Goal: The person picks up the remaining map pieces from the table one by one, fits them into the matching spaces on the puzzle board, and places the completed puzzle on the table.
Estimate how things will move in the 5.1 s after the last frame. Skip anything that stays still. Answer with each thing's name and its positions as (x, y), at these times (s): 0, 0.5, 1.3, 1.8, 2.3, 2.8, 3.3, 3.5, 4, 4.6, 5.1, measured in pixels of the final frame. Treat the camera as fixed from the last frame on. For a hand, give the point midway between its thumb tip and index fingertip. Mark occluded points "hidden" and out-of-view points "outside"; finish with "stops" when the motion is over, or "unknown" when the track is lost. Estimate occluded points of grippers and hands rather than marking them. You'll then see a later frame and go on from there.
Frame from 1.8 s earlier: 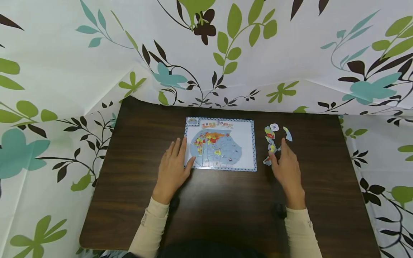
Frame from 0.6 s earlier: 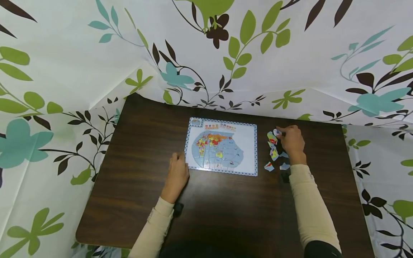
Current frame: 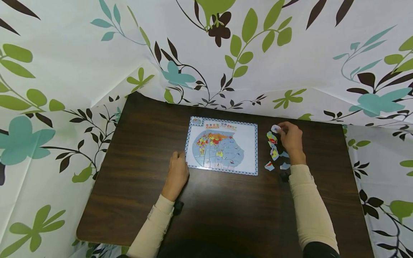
white compass puzzle piece: (276, 129) (260, 124) (248, 129) stops
left hand: (183, 159) (183, 159) (184, 151) (185, 145) stops
right hand: (280, 127) (265, 122) (251, 127) (264, 129) (295, 134) (296, 139) (294, 140) (294, 141) (286, 136) (270, 135) (270, 134)

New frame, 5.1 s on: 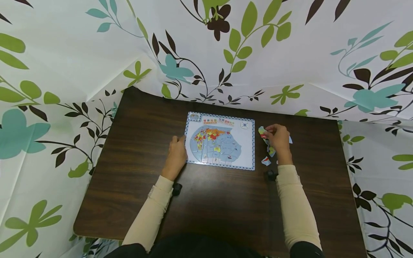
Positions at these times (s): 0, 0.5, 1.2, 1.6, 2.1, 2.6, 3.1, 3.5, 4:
green and red North America puzzle piece: (263, 133) (244, 131) (235, 135) stops
right hand: (267, 130) (248, 128) (237, 132) (237, 133) (236, 133) (251, 125) (285, 127) (295, 134) (291, 137)

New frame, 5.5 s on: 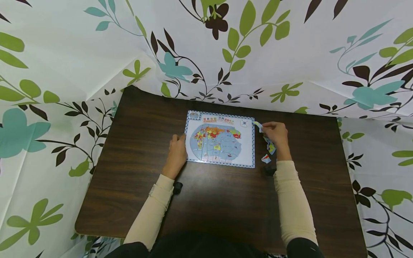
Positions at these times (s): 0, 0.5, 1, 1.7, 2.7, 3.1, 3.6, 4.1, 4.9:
curved blue and green puzzle piece: (259, 125) (248, 126) (243, 128) (241, 129) (239, 130) (239, 130) (240, 131) stops
right hand: (263, 127) (253, 127) (248, 129) (246, 130) (244, 132) (243, 133) (243, 132) (267, 134) (271, 142)

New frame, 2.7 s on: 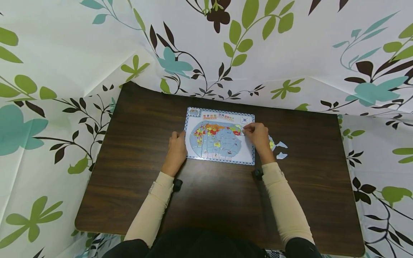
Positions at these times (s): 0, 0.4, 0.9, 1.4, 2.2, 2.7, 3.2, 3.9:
blue and yellow South America puzzle piece: (272, 143) (272, 143) (272, 143) (271, 142) (270, 140) (267, 139) (251, 139) (245, 143)
right hand: (244, 129) (243, 130) (244, 130) (268, 132) (271, 139) (269, 136) (253, 133) (246, 138)

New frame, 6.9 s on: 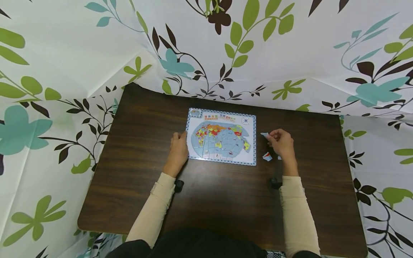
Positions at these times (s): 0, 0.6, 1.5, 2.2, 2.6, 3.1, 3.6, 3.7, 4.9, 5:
narrow blue ocean puzzle piece: (266, 135) (253, 134) (248, 139) stops
wide pale blue ocean puzzle piece: (279, 158) (279, 158) (279, 158) (281, 157) (281, 158) (282, 159) (281, 159) (281, 159) (248, 149) (244, 150)
right hand: (270, 136) (257, 135) (251, 141) (283, 150) (283, 159) (284, 159) (284, 159) (284, 158) (252, 148) (249, 150)

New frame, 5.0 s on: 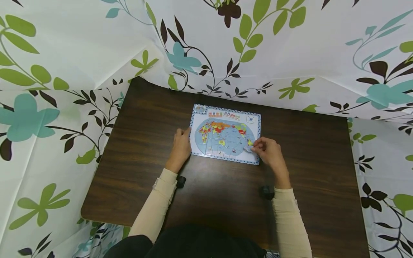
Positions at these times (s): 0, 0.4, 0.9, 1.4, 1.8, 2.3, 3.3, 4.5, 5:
wide pale blue ocean puzzle piece: (248, 149) (244, 154) (240, 155) stops
blue puzzle piece with red stripe: (272, 157) (272, 157) (272, 157) (272, 157) (271, 156) (270, 155) (269, 156) (249, 151) (247, 150)
right hand: (253, 149) (244, 156) (243, 155) (242, 155) (254, 150) (273, 152) (274, 157) (253, 151) (252, 151)

